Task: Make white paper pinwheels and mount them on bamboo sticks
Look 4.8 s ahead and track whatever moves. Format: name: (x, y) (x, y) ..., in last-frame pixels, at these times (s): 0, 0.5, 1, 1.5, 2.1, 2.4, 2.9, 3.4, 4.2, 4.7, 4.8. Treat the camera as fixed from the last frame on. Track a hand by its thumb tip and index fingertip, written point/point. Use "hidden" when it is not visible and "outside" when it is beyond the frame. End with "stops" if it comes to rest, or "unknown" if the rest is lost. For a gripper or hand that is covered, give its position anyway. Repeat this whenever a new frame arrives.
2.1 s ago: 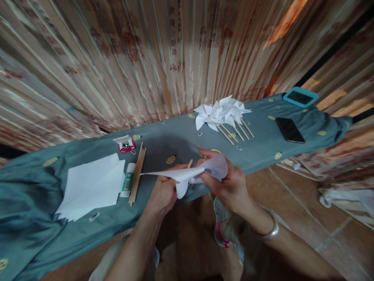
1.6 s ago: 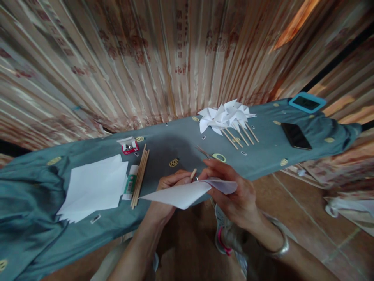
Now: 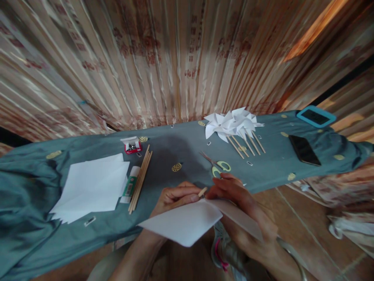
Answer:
white paper pinwheel: (200, 216) (197, 194) (190, 174) (183, 170) (179, 172) (181, 168) (183, 170) (185, 166) (183, 177) (185, 175) (188, 175)
bamboo stick: (201, 194) (198, 184) hidden hidden hidden hidden hidden hidden hidden hidden hidden
left hand: (201, 196)/(204, 196) (197, 190)/(199, 188) (189, 179)/(190, 180) (180, 175)/(182, 176) (173, 177)/(178, 178) (178, 174)/(181, 174) (178, 176)/(182, 176) (179, 183)/(178, 192) (176, 191)/(170, 207) (178, 192)/(176, 209) (181, 197)/(179, 216)
right hand: (219, 207)/(217, 182) (203, 191)/(203, 176) (192, 175)/(192, 174) (183, 171)/(187, 175) (178, 172)/(181, 176) (181, 169)/(183, 173) (182, 171)/(185, 173) (185, 169)/(186, 167) (183, 178)/(192, 182) (186, 177)/(191, 180) (190, 178)/(192, 179)

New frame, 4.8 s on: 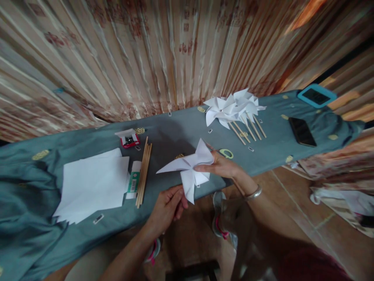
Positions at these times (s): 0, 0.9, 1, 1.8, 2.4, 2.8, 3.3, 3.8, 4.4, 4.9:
white paper pinwheel: (193, 168) (186, 184) (187, 184) (186, 184) (186, 185) (188, 184) (186, 184) (176, 177) (165, 144) (159, 132)
bamboo stick: hidden (191, 229) (191, 229) (190, 227) (188, 224) (188, 224) (190, 225) (189, 222) (181, 185) (179, 165)
left hand: (188, 190)/(187, 207) (193, 212)/(199, 218) (193, 212)/(199, 218) (193, 209)/(199, 218) (191, 207)/(197, 219) (190, 205)/(197, 218) (192, 208)/(198, 219) (189, 203)/(197, 207) (183, 173)/(187, 173) (179, 158)/(182, 157)
right hand: (195, 171)/(197, 171) (187, 183)/(192, 177) (187, 183)/(193, 176) (187, 183)/(190, 179) (186, 184)/(191, 178) (187, 184)/(194, 179) (186, 183)/(193, 180) (180, 175)/(176, 153) (198, 155)/(195, 146) (187, 186)/(186, 182)

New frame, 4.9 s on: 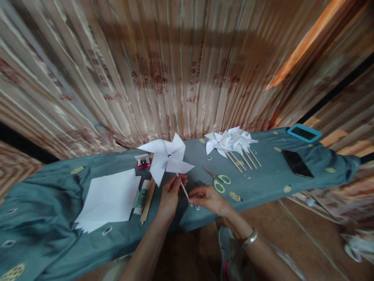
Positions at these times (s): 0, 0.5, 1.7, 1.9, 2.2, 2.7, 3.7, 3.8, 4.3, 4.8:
white paper pinwheel: (169, 156) (179, 148) (201, 159) (200, 159) (198, 159) (203, 161) (201, 161) (200, 160) (205, 163) (197, 158)
bamboo stick: (182, 183) (188, 176) (194, 189) (194, 187) (194, 187) (196, 190) (195, 190) (194, 190) (198, 195) (194, 187)
left hand: (182, 176)/(185, 177) (190, 186)/(189, 182) (195, 197)/(194, 195) (194, 197)/(193, 194) (195, 196)/(194, 194) (198, 199)/(196, 196) (196, 200)/(195, 197) (195, 198)/(194, 196) (200, 202)/(198, 200) (198, 197)/(195, 193)
right hand: (187, 202)/(187, 201) (190, 197)/(190, 198) (220, 175)/(212, 165) (215, 181)/(205, 173) (225, 177)/(217, 167) (224, 179)/(215, 167) (221, 183)/(208, 174) (217, 189)/(203, 183) (226, 179)/(218, 163) (207, 195)/(197, 194)

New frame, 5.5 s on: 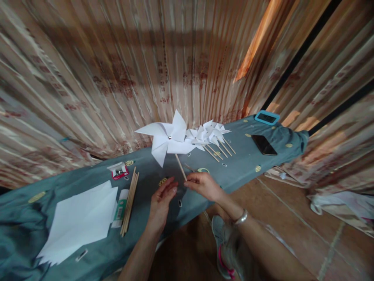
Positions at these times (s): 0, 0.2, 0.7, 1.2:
white paper pinwheel: (169, 137) (184, 126) (188, 136) (190, 137)
bamboo stick: (180, 165) (195, 152) (200, 154) (202, 155)
left hand: (177, 187)/(174, 179) (178, 190)/(175, 182) (174, 196)/(172, 188) (173, 197)/(172, 189)
right hand: (184, 184)/(186, 188) (199, 165)/(201, 171) (207, 162)/(206, 165) (207, 161)/(209, 164)

